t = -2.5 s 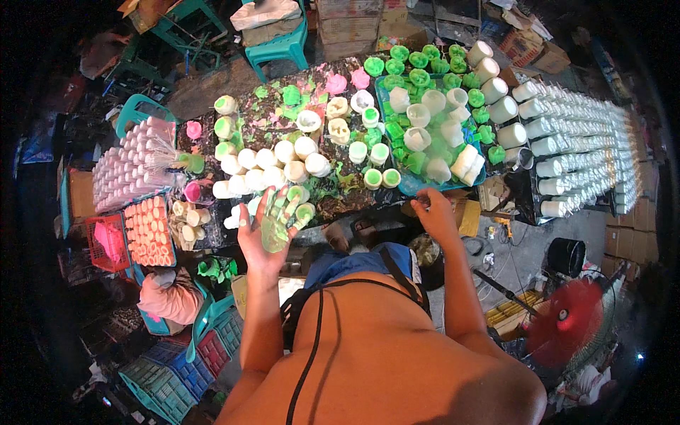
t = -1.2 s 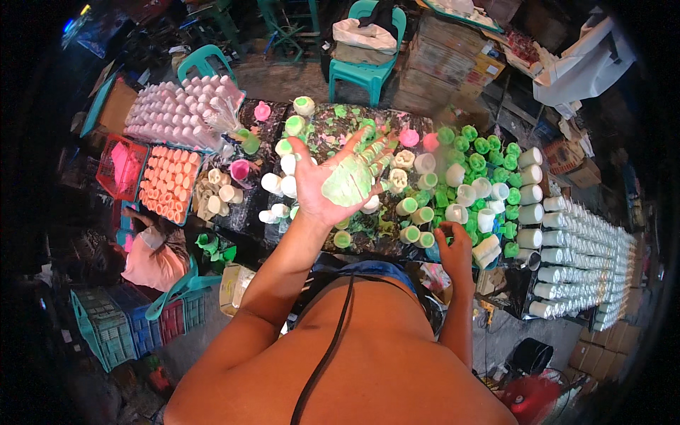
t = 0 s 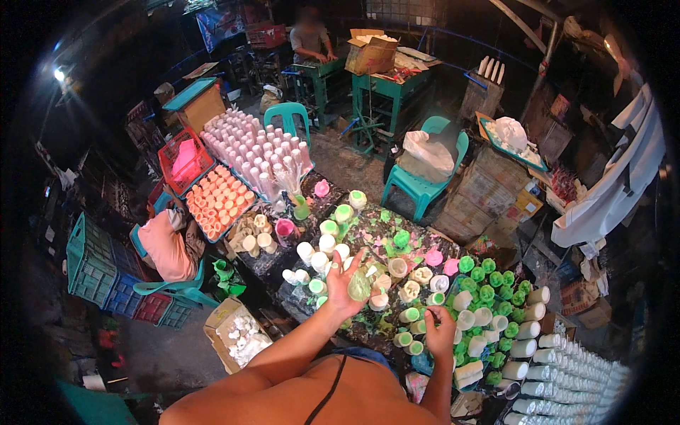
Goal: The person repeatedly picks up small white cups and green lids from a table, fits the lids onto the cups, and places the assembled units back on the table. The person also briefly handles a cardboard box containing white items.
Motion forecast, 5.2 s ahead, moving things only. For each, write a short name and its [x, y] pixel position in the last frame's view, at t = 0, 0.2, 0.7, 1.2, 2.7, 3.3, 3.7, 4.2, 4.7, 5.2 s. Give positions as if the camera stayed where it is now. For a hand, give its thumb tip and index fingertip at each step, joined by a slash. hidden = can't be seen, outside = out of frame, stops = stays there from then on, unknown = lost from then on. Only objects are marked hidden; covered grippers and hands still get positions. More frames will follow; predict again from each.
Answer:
thin piece of green wax: [359, 286] [354, 281] [335, 290] [342, 290] [345, 266] hidden hidden hidden hidden hidden
left hand: [336, 254]/[367, 253] [321, 247]/[358, 246] [322, 258]/[322, 278] [325, 258]/[328, 278] [340, 230]/[331, 248] [397, 309]/[395, 315] [404, 306]/[394, 316] [400, 296]/[397, 306] [391, 311]/[396, 314] [394, 308]/[398, 300]
right hand: [427, 313]/[429, 311] [426, 315]/[428, 313] [429, 322]/[431, 319] [425, 324]/[427, 321] [433, 324]/[436, 322] [405, 359]/[427, 346] [425, 346]/[437, 338] [416, 320]/[421, 312] [407, 322]/[412, 316] [411, 320]/[414, 314]

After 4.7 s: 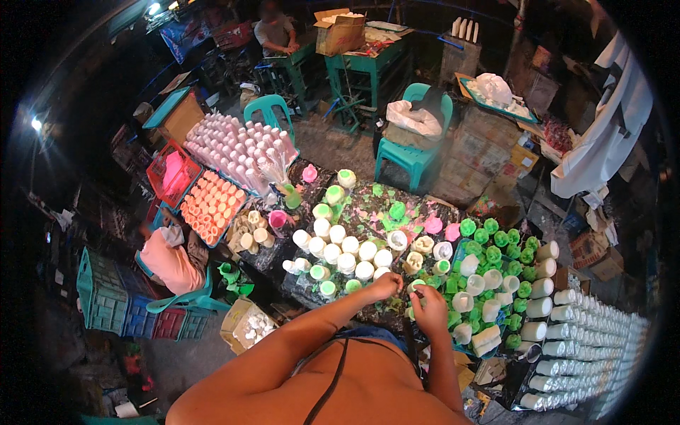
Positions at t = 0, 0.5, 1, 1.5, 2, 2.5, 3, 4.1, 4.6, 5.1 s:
white silicone candle mold: [427, 321] [427, 321] [427, 321] [427, 321] [427, 321] [427, 321] [427, 321] [426, 320] [445, 312] [426, 288]
white candle with green top: [428, 320] [428, 320] [428, 320] [428, 320] [428, 320] [428, 320] [428, 320] [427, 319] [446, 310] [426, 285]
left hand: [398, 285]/[403, 288] [401, 282]/[404, 273] [401, 294]/[411, 286] [408, 295]/[405, 291] [411, 294]/[406, 297] [390, 302]/[407, 294] [387, 302]/[404, 294] [384, 307]/[398, 301] [388, 303]/[403, 290] [417, 274]/[427, 282]
right hand: [414, 295]/[418, 288] [417, 292]/[420, 286] [429, 299]/[432, 293] [434, 300]/[437, 294] [441, 302]/[444, 296] [452, 310]/[456, 305] [451, 321]/[456, 317] [418, 326]/[431, 315] [434, 315]/[447, 304] [417, 299]/[433, 275]

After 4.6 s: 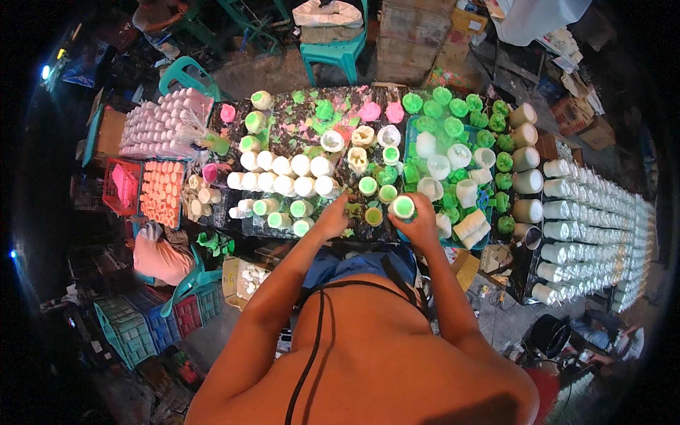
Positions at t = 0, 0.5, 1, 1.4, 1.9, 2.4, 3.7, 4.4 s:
white silicone candle mold: [403, 209] [361, 190] [348, 184] [346, 188] [352, 191] [363, 193] [344, 181] [355, 178]
white candle with green top: [403, 207] [361, 186] [352, 180] [350, 185] [350, 184] [348, 201] [325, 177] [344, 191]
left hand: [342, 213]/[354, 194] [348, 176]/[370, 179] [332, 172]/[355, 164] [326, 173]/[354, 166] [331, 173]/[356, 176] [344, 179]/[361, 177] [328, 164]/[358, 162] [336, 162]/[358, 155]
right hand: [393, 215]/[405, 198] [355, 205]/[366, 172] [358, 186]/[362, 159] [367, 190]/[363, 162] [376, 192]/[368, 180] [390, 191]/[378, 184] [361, 168]/[369, 160] [380, 175]/[381, 175]

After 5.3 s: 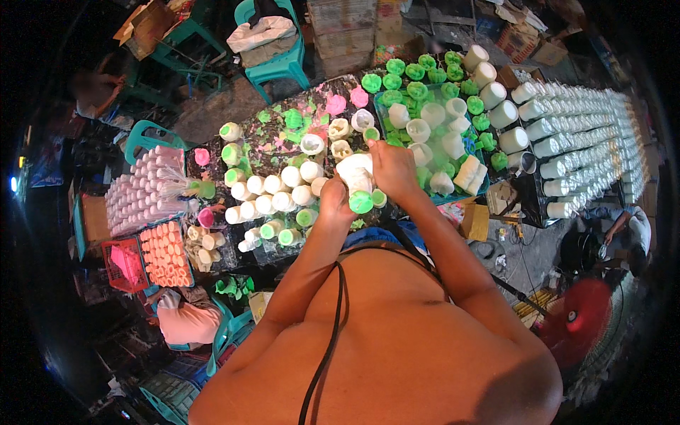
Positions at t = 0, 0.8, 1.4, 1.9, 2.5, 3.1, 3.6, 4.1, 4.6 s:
white silicone candle mold: [356, 170] [363, 161] [352, 146] [353, 147] [347, 152] [342, 152] [350, 150] [346, 156] [355, 172]
white candle with green top: [360, 198] [347, 151] [377, 146] [384, 153] [364, 140] [369, 158] [386, 161] [400, 150] [400, 149]
left hand: [346, 166]/[359, 156] [344, 156]/[358, 146] [352, 155]/[343, 148] [344, 153]/[341, 146] [342, 153]/[342, 151] [328, 158]/[341, 152] [334, 156]/[347, 148] [330, 155]/[334, 152] [334, 163]/[337, 158]
right hand: [370, 143]/[377, 156] [376, 135]/[378, 151] [357, 162]/[369, 143] [360, 160]/[371, 143] [357, 161]/[363, 142] [350, 169]/[362, 149] [356, 169]/[365, 145] [377, 168]/[380, 147] [384, 168]/[387, 155]

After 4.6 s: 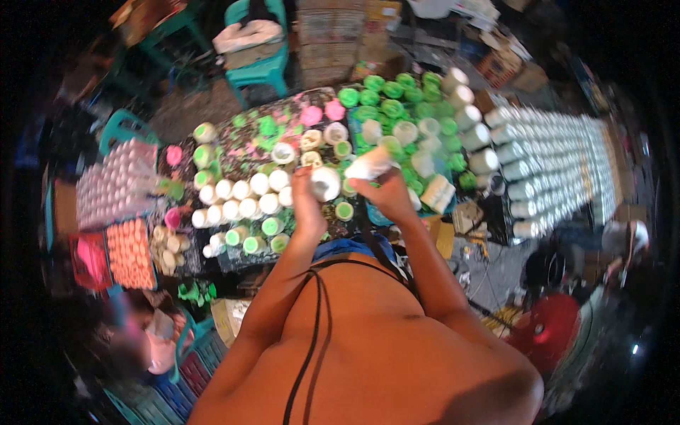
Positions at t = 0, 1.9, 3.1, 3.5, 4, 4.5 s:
white silicone candle mold: [324, 184] [305, 206] [291, 211] [294, 208] [298, 206] [295, 212]
white candle with green top: [371, 164] [284, 108] [253, 113] [325, 109] [319, 140] [238, 153]
left hand: [304, 173]/[308, 168] [295, 203]/[299, 197] [274, 209]/[284, 201] [277, 207]/[289, 199] [283, 204]/[293, 197] [279, 211]/[290, 203]
right hand: [353, 181]/[358, 169] [291, 128]/[293, 121] [249, 121]/[252, 117] [315, 123]/[322, 112] [320, 147]/[321, 133] [241, 160]/[240, 143]

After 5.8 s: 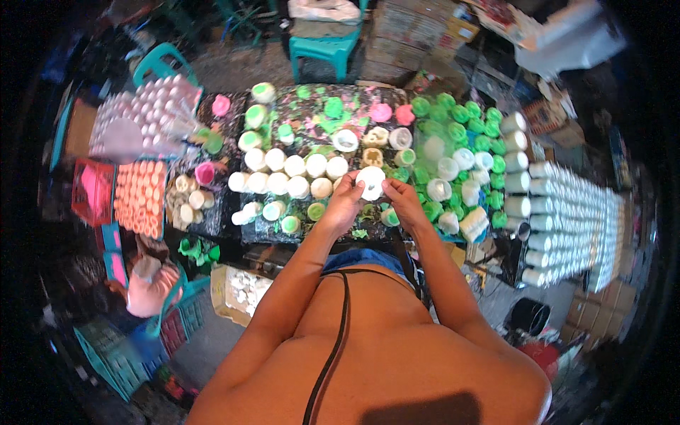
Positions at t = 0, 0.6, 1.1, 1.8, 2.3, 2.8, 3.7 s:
white silicone candle mold: [371, 183] [386, 194] [381, 195] [390, 198] [498, 214] [487, 197] [496, 200]
left hand: [361, 180]/[366, 173] [371, 195]/[373, 184] [359, 191]/[356, 182] [369, 199]/[376, 178] [379, 188]/[379, 182] [373, 221]/[367, 204] [397, 222]/[385, 198]
right hand: [381, 184]/[377, 185] [379, 200]/[385, 188] [370, 200]/[381, 184] [376, 204]/[384, 188] [493, 223]/[497, 210] [488, 212]/[488, 201] [400, 206]/[383, 207]

